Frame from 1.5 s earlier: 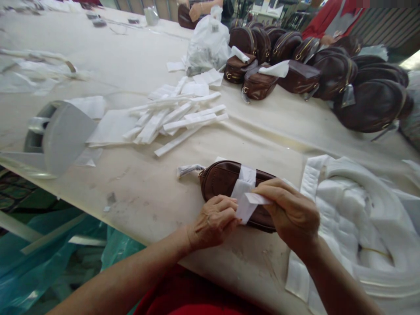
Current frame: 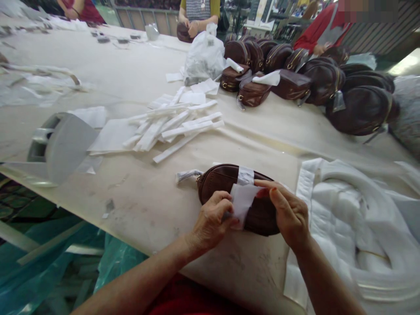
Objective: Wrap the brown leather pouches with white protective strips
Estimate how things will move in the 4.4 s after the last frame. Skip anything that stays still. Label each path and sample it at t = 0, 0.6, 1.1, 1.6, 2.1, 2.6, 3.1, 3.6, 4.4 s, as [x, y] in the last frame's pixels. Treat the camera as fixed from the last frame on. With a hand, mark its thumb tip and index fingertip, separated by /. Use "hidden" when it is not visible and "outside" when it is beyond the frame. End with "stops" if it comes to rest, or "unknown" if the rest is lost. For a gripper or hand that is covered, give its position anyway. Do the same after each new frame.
short white protective sheet: [245, 176] [233, 162] [233, 162] [233, 162] [233, 162] [233, 162] [234, 160] [235, 158] [247, 164]
right hand: [272, 190]/[256, 186] [254, 185]/[248, 185] [244, 164]/[243, 159] [241, 163]/[240, 171] [241, 166]/[242, 170] [240, 168]/[241, 172] [242, 161]/[242, 148] [241, 164]/[238, 151] [248, 166]/[243, 172]

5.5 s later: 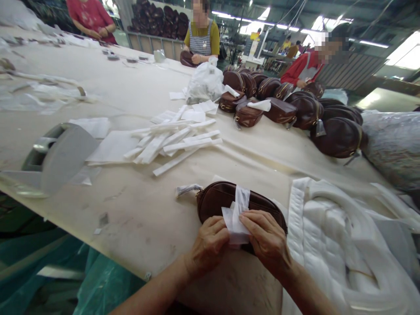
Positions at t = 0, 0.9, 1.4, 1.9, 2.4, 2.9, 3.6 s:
long white wrapping strip: [235, 225] [231, 237] [231, 231] [241, 270] [229, 273] [226, 276] [220, 278]
right hand: [249, 225]/[236, 220] [243, 231]/[234, 229] [239, 247]/[238, 232] [255, 272]/[245, 277] [246, 290]/[233, 285] [243, 305]/[229, 294] [233, 310]/[216, 305]

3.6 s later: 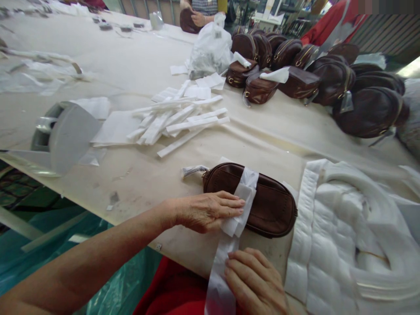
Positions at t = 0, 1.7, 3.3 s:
long white wrapping strip: [226, 254] [248, 252] [252, 207]
left hand: [224, 220]/[246, 217] [232, 222]/[245, 218] [247, 201]/[258, 192]
right hand: [240, 283]/[223, 276] [275, 296]/[252, 273] [286, 181]/[287, 178]

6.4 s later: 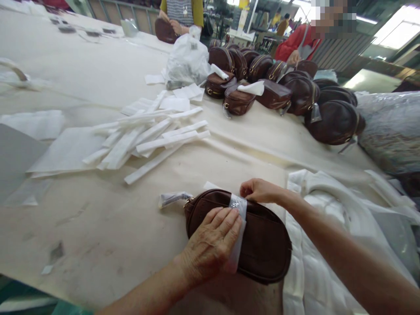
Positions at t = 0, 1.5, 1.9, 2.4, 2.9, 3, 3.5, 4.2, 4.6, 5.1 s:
brown leather pouch: [238, 235] outside outside stops
brown leather pouch: [333, 122] [333, 122] [333, 122] [335, 122] [323, 131] [310, 139] [243, 214] [241, 209] [235, 228] [226, 229]
long white wrapping strip: [237, 234] outside outside stops
right hand: [242, 198]/[243, 198] outside [413, 168]/[401, 170] [353, 123]/[359, 123] [346, 128]/[350, 132] [347, 135]/[349, 139] [305, 242]/[304, 235] [260, 203]/[266, 194] [243, 236]/[254, 231] [246, 283]/[239, 268]

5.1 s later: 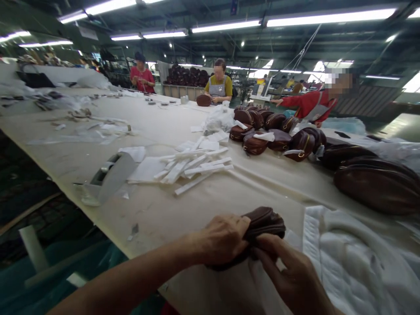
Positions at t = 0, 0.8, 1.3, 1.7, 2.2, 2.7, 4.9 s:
brown leather pouch: [244, 236] [246, 237] [250, 243] [252, 243] [245, 239] [247, 234] [261, 241]
narrow white foam strip: hidden [207, 166] [263, 216] [257, 231] [248, 228] [243, 223] [265, 232]
long white wrapping strip: hidden hidden [256, 299] [254, 305] [247, 300] [245, 292] [258, 270]
left hand: [246, 244]/[249, 230] [210, 172]/[206, 168] [241, 213]/[241, 216] [237, 225]/[234, 230] [239, 228]/[240, 230] [253, 230]/[252, 230] [239, 228]/[258, 223]
right hand: [255, 250]/[251, 240] [247, 241]/[249, 225] [252, 244]/[286, 214] [254, 244]/[268, 221] [251, 241]/[260, 216] [250, 237]/[254, 216] [360, 249]/[354, 264]

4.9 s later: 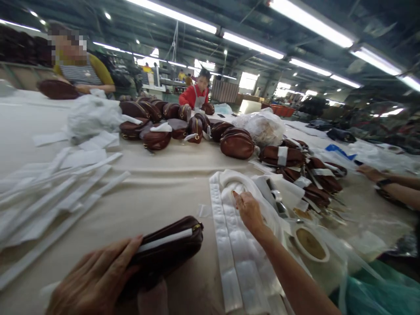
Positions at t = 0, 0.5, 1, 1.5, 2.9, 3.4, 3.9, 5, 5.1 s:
brown leather pouch: [154, 256] [143, 259] [141, 259] [134, 268] [144, 272] [132, 255] [148, 273] [152, 267] [153, 267]
narrow white foam strip: [157, 242] [147, 248] [141, 249] [133, 254] [145, 253] hidden hidden hidden hidden
long white wrapping strip: [152, 299] [143, 306] [136, 314] outside outside [156, 277] [153, 279] [141, 279] [139, 286]
short white protective sheet: hidden [217, 183] [202, 190] [115, 233] [134, 238] [99, 206] [140, 218] [139, 236] [141, 236]
left hand: [125, 263]/[137, 244] [127, 263]/[137, 240] [127, 263]/[135, 240] [126, 268]/[132, 241] [118, 269]/[139, 246] [109, 226]/[123, 215] [144, 239]/[150, 232] [142, 234]/[149, 231] [141, 235]/[148, 232]
right hand: [232, 194]/[234, 204] [210, 192]/[213, 193] [203, 193]/[206, 194] [142, 230]/[129, 216] [150, 236]/[154, 234] outside unknown

